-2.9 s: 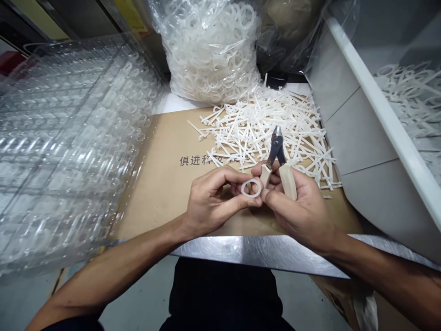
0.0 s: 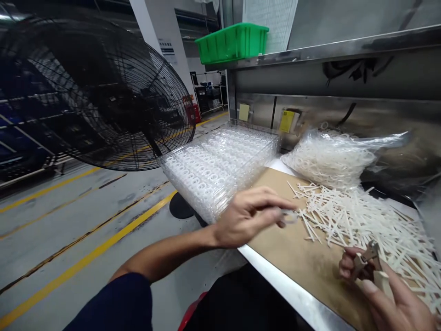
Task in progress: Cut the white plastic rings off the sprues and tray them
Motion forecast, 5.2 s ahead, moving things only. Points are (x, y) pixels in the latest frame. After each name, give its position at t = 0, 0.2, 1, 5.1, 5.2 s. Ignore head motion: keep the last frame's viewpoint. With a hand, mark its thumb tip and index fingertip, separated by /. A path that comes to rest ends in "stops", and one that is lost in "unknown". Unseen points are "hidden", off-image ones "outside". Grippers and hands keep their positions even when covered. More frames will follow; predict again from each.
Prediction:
side cutters with beige handles: (370, 260) (363, 263) (334, 271) hidden (298, 245)
white plastic ring: (289, 217) (223, 167) hidden hidden hidden
left hand: (286, 214)/(300, 210) (224, 167)/(230, 161) (184, 194)/(190, 189) unknown

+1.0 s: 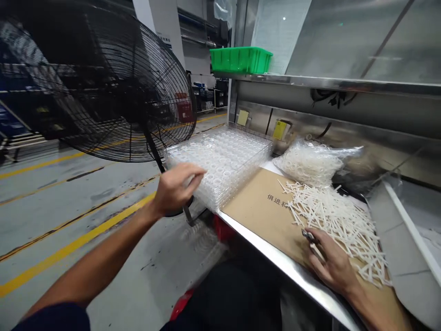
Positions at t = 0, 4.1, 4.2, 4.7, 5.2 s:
side cutters with beige handles: (314, 243) hidden (288, 226) (289, 229) (291, 228)
left hand: (201, 179)/(206, 175) outside outside (407, 276)/(400, 265) outside

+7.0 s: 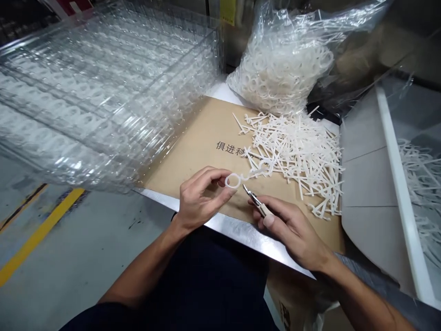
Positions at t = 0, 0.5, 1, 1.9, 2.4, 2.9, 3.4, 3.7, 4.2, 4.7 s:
white plastic sprue: (254, 175) (257, 178) (258, 180) (258, 180) (258, 180) (261, 180) hidden hidden hidden hidden
white plastic ring: (233, 181) (236, 185) (237, 185) (237, 186) (238, 187) (237, 186) (238, 189) stops
left hand: (234, 188)/(232, 176) (236, 191)/(235, 178) (236, 192)/(236, 179) (238, 192)/(238, 181) (237, 193)/(238, 182) (239, 193)/(238, 183) (241, 196)/(237, 185) (241, 197)/(237, 185) (243, 200)/(236, 186) (242, 201)/(236, 187)
right hand: (262, 214)/(248, 203) (261, 211)/(251, 209) (261, 211)/(251, 212) (259, 210)/(252, 214) (260, 211)/(251, 213) (258, 209)/(256, 222) (262, 203)/(252, 211) (262, 202)/(253, 211) (261, 203)/(259, 216) (261, 204)/(259, 217)

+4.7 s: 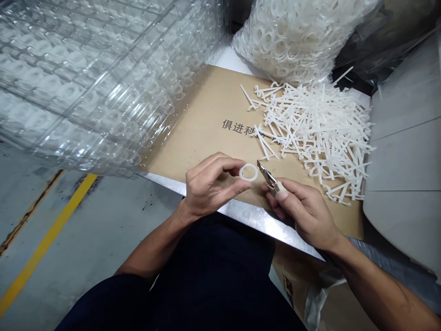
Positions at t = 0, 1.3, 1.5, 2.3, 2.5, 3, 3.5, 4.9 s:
side cutters with beige handles: (269, 179) (276, 187) (278, 184) (285, 196) (293, 180) (282, 178) (255, 209) (237, 213)
white plastic ring: (249, 173) (263, 202) (266, 199) (260, 190) (263, 192) hidden hidden hidden
left hand: (254, 185)/(246, 168) (269, 215)/(263, 196) (269, 213)/(263, 194) (264, 204)/(261, 187) (266, 202)/(259, 184) unknown
right hand: (274, 187)/(271, 202) (261, 197)/(262, 185) (264, 194)/(264, 182) (270, 205)/(266, 191) (283, 197)/(273, 182) (272, 193)/(264, 178) (268, 214)/(250, 202) (253, 219)/(241, 202)

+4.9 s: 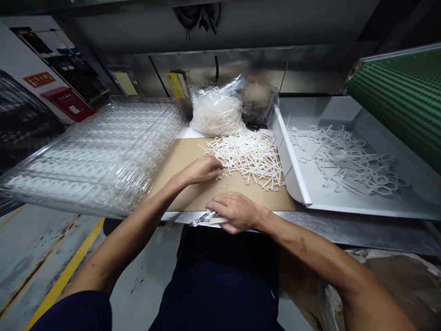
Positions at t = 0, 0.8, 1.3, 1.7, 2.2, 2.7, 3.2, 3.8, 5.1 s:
side cutters with beige handles: (207, 220) (211, 218) (227, 183) (220, 191) (220, 191) (223, 192) (220, 195) (216, 195) (218, 190)
white plastic sprue: hidden hidden (204, 168) (204, 177) (208, 175) (211, 177) (216, 179) (217, 181) (211, 223)
white plastic ring: hidden hidden (195, 173) (192, 183) (195, 183) (197, 185) stops
left hand: (220, 170)/(223, 171) (241, 168)/(236, 172) (191, 168)/(199, 176) (184, 179)/(193, 188) (188, 178)/(197, 187) (190, 181)/(199, 189) (204, 195)/(197, 181) stops
right hand: (220, 221)/(209, 211) (222, 221)/(210, 211) (225, 193)/(219, 185) (218, 198)/(215, 195) (219, 199)/(216, 197) (219, 199)/(217, 196) (218, 201)/(217, 203) (217, 196)/(215, 205) (218, 191)/(221, 205)

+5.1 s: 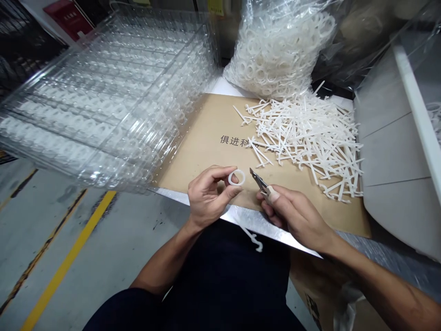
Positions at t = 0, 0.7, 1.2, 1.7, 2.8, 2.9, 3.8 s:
side cutters with beige handles: (263, 187) (275, 175) (266, 186) (262, 184) (259, 188) (256, 189) (248, 185)
white plastic ring: (237, 177) (232, 178) (230, 188) (231, 184) (231, 180) (230, 176) hidden
left hand: (241, 188)/(236, 169) (238, 188)/(229, 170) (239, 197)/(224, 179) (241, 193)/(225, 176) (238, 188)/(225, 173) (236, 184)/(229, 168) outside
right hand: (266, 191)/(264, 209) (280, 179)/(265, 184) (266, 197)/(263, 182) (263, 197)/(262, 182) (260, 199)/(259, 183) (259, 199)/(259, 183) (251, 199)/(256, 183)

